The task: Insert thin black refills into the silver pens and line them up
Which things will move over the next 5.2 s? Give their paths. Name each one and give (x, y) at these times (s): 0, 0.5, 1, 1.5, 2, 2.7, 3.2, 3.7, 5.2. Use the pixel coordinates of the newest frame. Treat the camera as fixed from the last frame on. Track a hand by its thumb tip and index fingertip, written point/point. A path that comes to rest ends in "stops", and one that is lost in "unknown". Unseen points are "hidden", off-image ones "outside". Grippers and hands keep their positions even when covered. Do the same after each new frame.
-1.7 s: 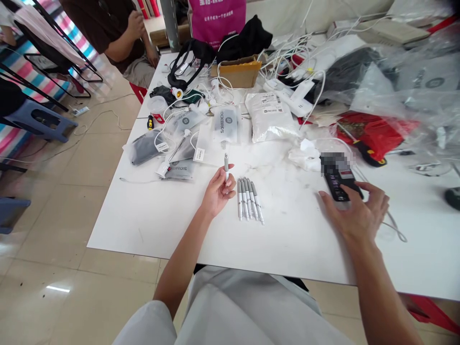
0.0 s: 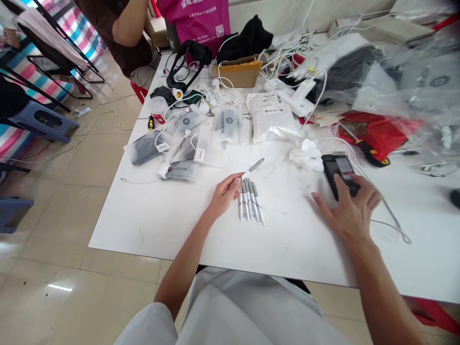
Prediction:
silver and white pen: (249, 172) (247, 170) (274, 184) (262, 181) (254, 183) (255, 182) (253, 185) (258, 183) (255, 179)
left hand: (243, 180)/(249, 177) (245, 184)/(245, 180) (269, 194)/(265, 188) (260, 180)/(265, 163) (257, 181)/(251, 179) (256, 181)/(251, 172) (254, 180)/(246, 181) (248, 172)/(238, 178) (235, 166)/(232, 169)
right hand: (311, 195)/(334, 176) (297, 190)/(308, 171) (268, 193)/(265, 184) (267, 188)/(258, 182) (261, 192)/(253, 188) (262, 190)/(255, 187) (259, 191)/(254, 187) (263, 188)/(260, 184) (267, 185)/(263, 181)

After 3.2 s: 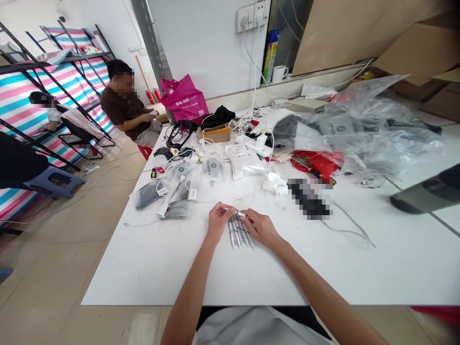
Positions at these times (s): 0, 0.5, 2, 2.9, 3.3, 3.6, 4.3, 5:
silver and white pen: (237, 213) (241, 210) (238, 208) (242, 213) (241, 210) (240, 210) (240, 210) (247, 207)
left hand: (236, 208)/(231, 210) (230, 203)/(225, 209) (220, 199)/(219, 201) (245, 213)/(243, 210) (243, 213)/(240, 207) (242, 212)/(238, 205) (240, 210)/(235, 206) (235, 206)/(234, 204)
right hand: (243, 217)/(240, 215) (246, 215)/(245, 212) (249, 212)/(246, 209) (246, 217)/(248, 215) (247, 216)/(245, 215) (247, 215)/(244, 215) (245, 216)/(245, 216) (252, 208)/(251, 207)

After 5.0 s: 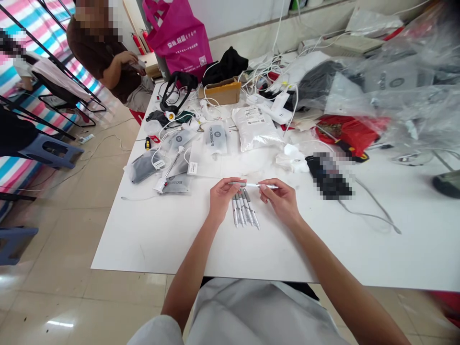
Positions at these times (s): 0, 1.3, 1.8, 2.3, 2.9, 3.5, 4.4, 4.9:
silver and white pen: (254, 186) (266, 182) (283, 191) (290, 190) (288, 192) (203, 216) (221, 206) (221, 206)
silver and white pen: (244, 209) (244, 209) (244, 209) (244, 209) (244, 209) (244, 209) (247, 165) (244, 177)
left hand: (241, 185)/(240, 182) (247, 190)/(249, 188) (354, 291)/(359, 273) unknown
right hand: (261, 187)/(260, 186) (278, 175)/(274, 180) (309, 167)/(305, 185) (314, 170)/(313, 186) (319, 171)/(314, 192) (237, 238)/(228, 226) (252, 176)/(253, 174) (249, 186)/(246, 187)

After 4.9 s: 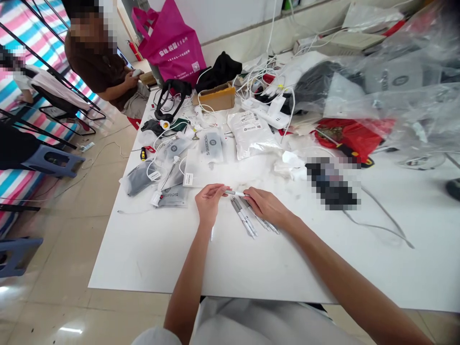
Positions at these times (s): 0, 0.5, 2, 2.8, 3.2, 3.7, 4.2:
left hand: (226, 185)/(223, 186) (236, 195)/(230, 183) (238, 194)/(235, 195) (218, 183)/(217, 186) (221, 184)/(220, 187) (214, 183)/(215, 186) (221, 185)/(220, 187)

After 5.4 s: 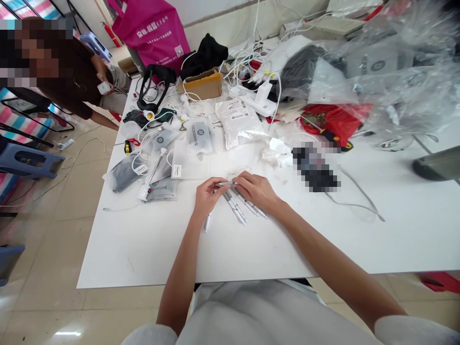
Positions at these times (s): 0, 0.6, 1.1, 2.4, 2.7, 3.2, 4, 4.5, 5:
silver and white pen: (231, 183) (232, 182) (232, 181) (233, 184) (235, 183) (262, 167) (274, 164) (273, 167) (263, 165)
left hand: (230, 186)/(228, 183) (226, 183)/(224, 181) (226, 184)/(223, 178) (225, 182)/(225, 181) (224, 182)/(224, 184) (216, 178)/(219, 180) (212, 176)/(216, 179) (212, 176)/(216, 179) (216, 182)/(216, 180)
right hand: (236, 186)/(234, 184) (236, 184)/(235, 182) (236, 184)/(234, 182) (237, 185)/(233, 184) (235, 186)/(234, 185) (272, 151)/(269, 161) (296, 143)/(289, 163) (297, 144)/(285, 162) (281, 147)/(270, 159)

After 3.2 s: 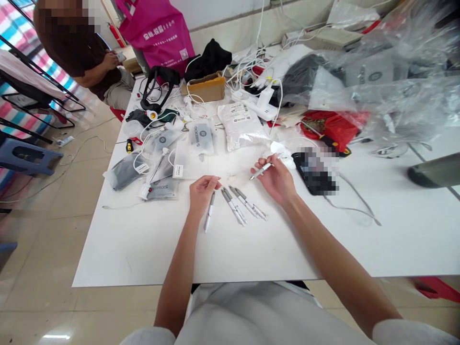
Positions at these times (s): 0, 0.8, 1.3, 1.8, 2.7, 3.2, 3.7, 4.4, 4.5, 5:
silver and white pen: (209, 212) (209, 212) (209, 212) (209, 212) (200, 221) (209, 221) stops
silver and white pen: (263, 169) (275, 167) (274, 169) (265, 167) (209, 218) (214, 220) stops
silver and white pen: (232, 207) (232, 207) (232, 207) (232, 207) (232, 207) (232, 198) (231, 175) (228, 183) stops
left hand: (218, 178)/(220, 180) (214, 176)/(218, 180) (214, 176)/(217, 180) (218, 182)/(217, 180) (209, 215)/(211, 209) (211, 216)/(210, 209) (218, 185)/(215, 171) (221, 183)/(215, 178) (220, 183)/(215, 176) (224, 186)/(223, 181)
right hand: (273, 153)/(270, 163) (297, 147)/(289, 166) (298, 147)/(286, 165) (283, 150)/(272, 161) (216, 236)/(210, 214) (240, 204)/(240, 200) (238, 182)/(232, 178) (236, 187)/(232, 185) stops

